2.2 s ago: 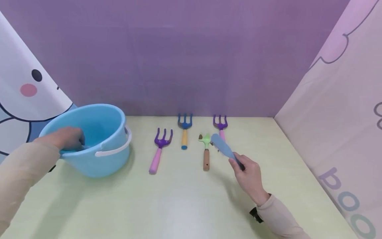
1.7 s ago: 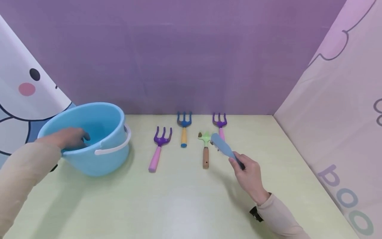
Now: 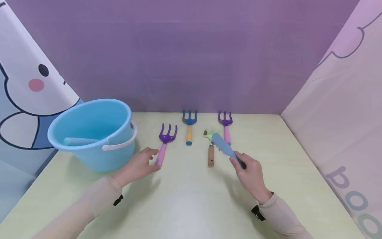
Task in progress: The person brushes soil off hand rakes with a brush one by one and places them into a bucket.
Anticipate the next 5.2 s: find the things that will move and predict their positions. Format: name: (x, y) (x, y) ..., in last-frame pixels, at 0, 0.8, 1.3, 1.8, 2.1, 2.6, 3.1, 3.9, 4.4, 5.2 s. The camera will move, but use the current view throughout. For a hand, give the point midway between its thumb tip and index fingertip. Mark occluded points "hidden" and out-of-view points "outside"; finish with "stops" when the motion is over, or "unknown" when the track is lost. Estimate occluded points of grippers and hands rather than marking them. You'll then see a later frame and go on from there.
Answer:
blue-grey brush with dark handle: (226, 148) (226, 149) (226, 150) (225, 151) (224, 151) (223, 151) (217, 151) (213, 155) (211, 156) (208, 152)
purple hand rake with pink handle: (164, 145) (164, 145) (163, 145) (164, 143) (167, 142) (171, 141) (178, 148) stops
left hand: (158, 159) (164, 154) (161, 152) (159, 147) (161, 146) (165, 146) (170, 153) (171, 156) stops
right hand: (230, 157) (231, 158) (230, 160) (229, 160) (228, 160) (227, 159) (223, 157) (219, 161) (218, 162) (213, 160)

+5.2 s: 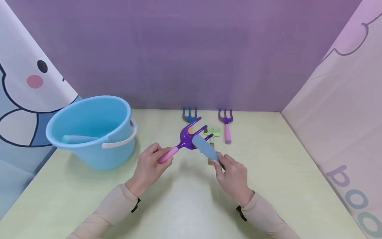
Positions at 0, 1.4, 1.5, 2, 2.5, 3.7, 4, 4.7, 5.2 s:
blue-grey brush with dark handle: (208, 150) (208, 148) (210, 147) (218, 142) (226, 141) (222, 141) (214, 139) (208, 135) (207, 139)
purple hand rake with pink handle: (177, 148) (180, 150) (180, 151) (178, 151) (170, 145) (172, 141) (175, 143) (184, 148) (183, 146)
left hand: (170, 155) (173, 157) (173, 157) (171, 157) (166, 152) (168, 148) (171, 149) (180, 156) (181, 154)
right hand: (214, 158) (214, 155) (216, 153) (222, 150) (229, 149) (225, 150) (217, 148) (213, 141) (211, 145)

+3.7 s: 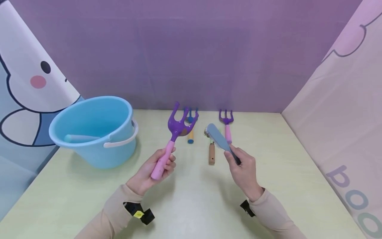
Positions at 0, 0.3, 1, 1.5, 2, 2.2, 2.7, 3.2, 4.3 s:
blue-grey brush with dark handle: (222, 141) (215, 139) (208, 135) (207, 139) (202, 134) (204, 131) (202, 138) (206, 134) (206, 137)
purple hand rake with pink handle: (173, 141) (175, 143) (184, 148) (184, 146) (188, 146) (188, 148) (186, 143) (187, 144) (190, 150)
left hand: (169, 148) (172, 149) (180, 156) (182, 154) (186, 155) (186, 157) (185, 152) (186, 153) (188, 159)
right hand: (225, 150) (217, 148) (214, 141) (211, 146) (207, 141) (209, 138) (207, 144) (211, 139) (211, 143)

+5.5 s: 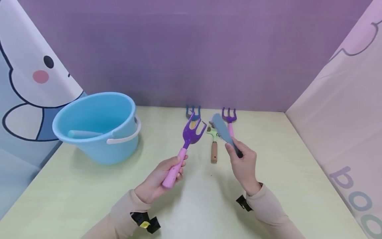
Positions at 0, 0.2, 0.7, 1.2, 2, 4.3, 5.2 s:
blue-grey brush with dark handle: (226, 133) (228, 133) (231, 134) (233, 134) (236, 137) (230, 136) (232, 136)
purple hand rake with pink handle: (184, 148) (180, 147) (179, 153) (173, 154) (128, 138) (102, 132) (102, 132)
left hand: (183, 156) (178, 158) (174, 162) (166, 163) (120, 147) (99, 131) (121, 120)
right hand: (227, 142) (229, 142) (232, 142) (233, 142) stops

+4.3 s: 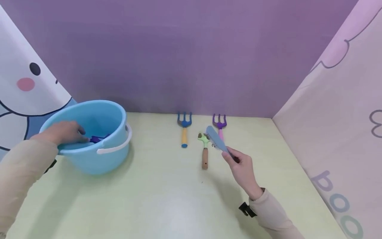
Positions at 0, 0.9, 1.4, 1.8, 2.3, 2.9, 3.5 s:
blue-grey brush with dark handle: (220, 143) (222, 143) (217, 148) (216, 152) (218, 148) (219, 146) (223, 145)
left hand: (88, 139) (111, 128) (153, 144) (168, 143) (181, 135) (185, 137) (181, 135)
right hand: (222, 151) (224, 152) (220, 158) (220, 161) (221, 157) (222, 155) (226, 153)

